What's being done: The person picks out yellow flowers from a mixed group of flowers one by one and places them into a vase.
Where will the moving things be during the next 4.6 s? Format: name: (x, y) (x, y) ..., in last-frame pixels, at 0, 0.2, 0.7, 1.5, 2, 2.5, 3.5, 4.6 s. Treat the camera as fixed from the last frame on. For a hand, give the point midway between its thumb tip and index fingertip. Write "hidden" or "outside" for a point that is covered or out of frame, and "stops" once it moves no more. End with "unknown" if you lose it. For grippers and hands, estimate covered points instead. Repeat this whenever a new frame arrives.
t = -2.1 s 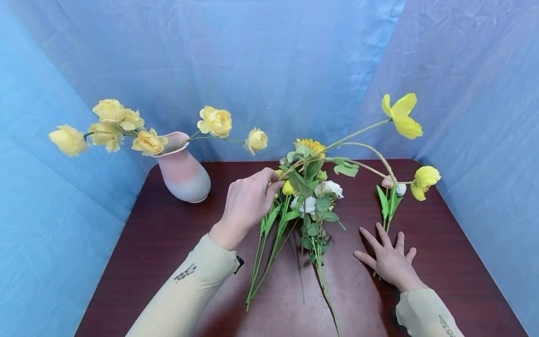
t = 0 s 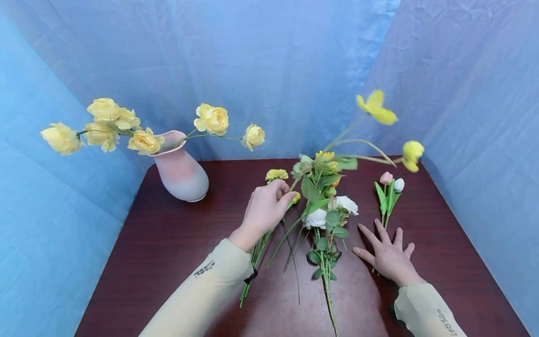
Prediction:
yellow poppy branch: (310, 166) (299, 159) (293, 156) (289, 156) (276, 156) (277, 160) (280, 158) (265, 150)
sunflower with broad leaves: (314, 185) (314, 185) (314, 185) (302, 176) (333, 177) (342, 186) (351, 189) (351, 189)
white rose branch: (326, 242) (326, 242) (326, 242) (326, 242) (322, 218) (332, 229) (339, 227) (339, 227)
orange tulip: hidden hidden hidden (305, 190) (305, 190) (305, 190) (302, 203) (335, 203)
left hand: (294, 194) (287, 188) (283, 185) (278, 190) (268, 190) (268, 193) (268, 193) (255, 187)
right hand: (358, 236) (358, 236) (329, 233) (304, 226) (322, 226) (337, 223) (297, 233) (339, 223)

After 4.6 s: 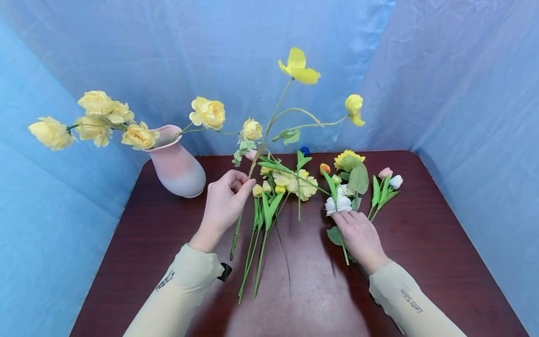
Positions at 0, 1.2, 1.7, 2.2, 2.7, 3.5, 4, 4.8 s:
yellow poppy branch: (263, 145) (264, 151) (262, 151) (261, 154) (262, 156) (262, 153) (255, 129) (146, 93)
orange tulip: (335, 199) (317, 207) stops
pink tulip: (286, 171) (294, 165) (311, 159) (320, 157) (294, 189) stops
blue tulip: (300, 175) (305, 172) (311, 165) (317, 159) (326, 159) hidden hidden (374, 197)
left hand: (253, 183) (254, 188) (252, 191) (252, 193) (250, 194) (243, 195) (232, 184) (159, 150)
right hand: (337, 219) (307, 209) (324, 206) (330, 206) (335, 208) (330, 235) (334, 232) (374, 235)

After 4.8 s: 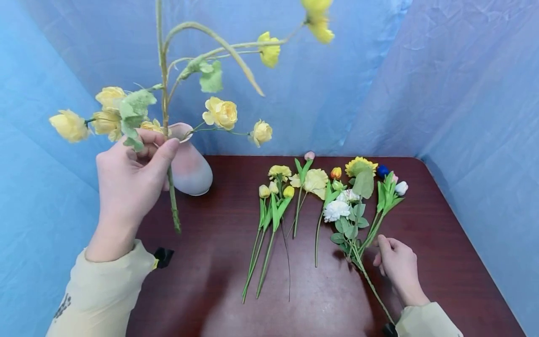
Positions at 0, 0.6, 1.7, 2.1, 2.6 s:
yellow poppy branch: (165, 89) (161, 89) (192, 96) (208, 84) (204, 65)
left hand: (175, 144) (166, 138) (176, 125) (199, 106) (197, 86)
right hand: (378, 239) (372, 238) (361, 247) stops

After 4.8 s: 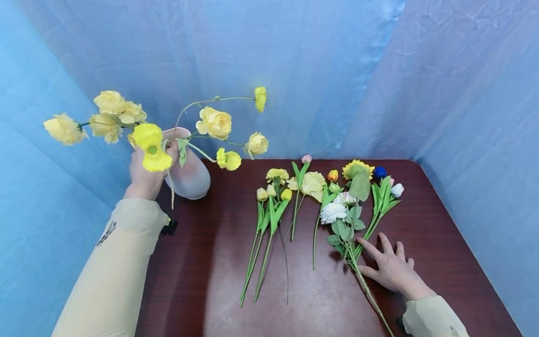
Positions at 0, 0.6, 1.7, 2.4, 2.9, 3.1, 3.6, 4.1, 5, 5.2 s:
white rose branch: (344, 234) (344, 234) (344, 234) (344, 234) (344, 234) (344, 234) (344, 234) (342, 235) (358, 227) (354, 227)
left hand: (173, 149) (180, 161) (230, 214) (240, 237) (240, 247) (239, 249) unknown
right hand: (359, 252) (358, 251) (358, 251) (371, 239) (364, 225) (360, 225) (355, 248) (350, 255) (377, 236) (369, 216)

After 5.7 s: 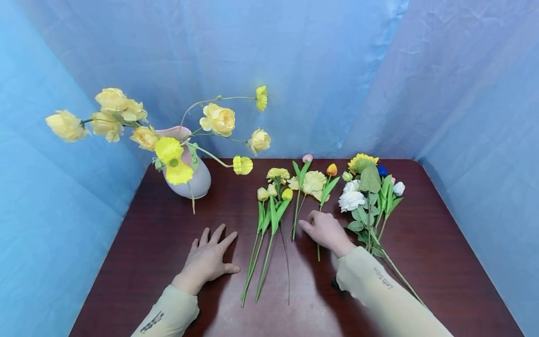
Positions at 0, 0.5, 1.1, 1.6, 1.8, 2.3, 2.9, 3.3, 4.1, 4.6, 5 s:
pink tulip: (299, 190) (300, 190) (316, 192) (342, 178) (357, 176) (388, 190) (390, 202) (390, 205) stops
right hand: (305, 222) (300, 232) (321, 224) (350, 222) (364, 226) (392, 243) (396, 260) (400, 258) (402, 246) (394, 245) (394, 246)

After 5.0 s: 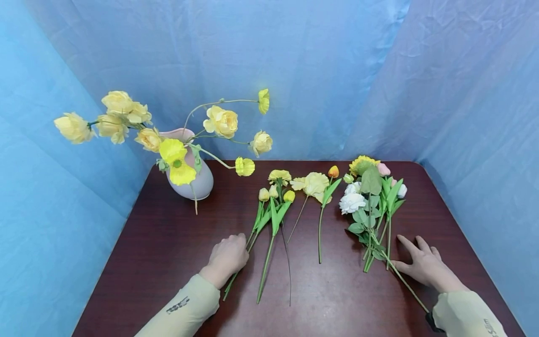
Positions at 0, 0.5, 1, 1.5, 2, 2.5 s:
pale yellow tulip: (253, 229) (248, 228) (254, 218) (289, 223) (294, 179) (318, 161)
left hand: (243, 250) (240, 247) (238, 237) (257, 230) (254, 194) (240, 153)

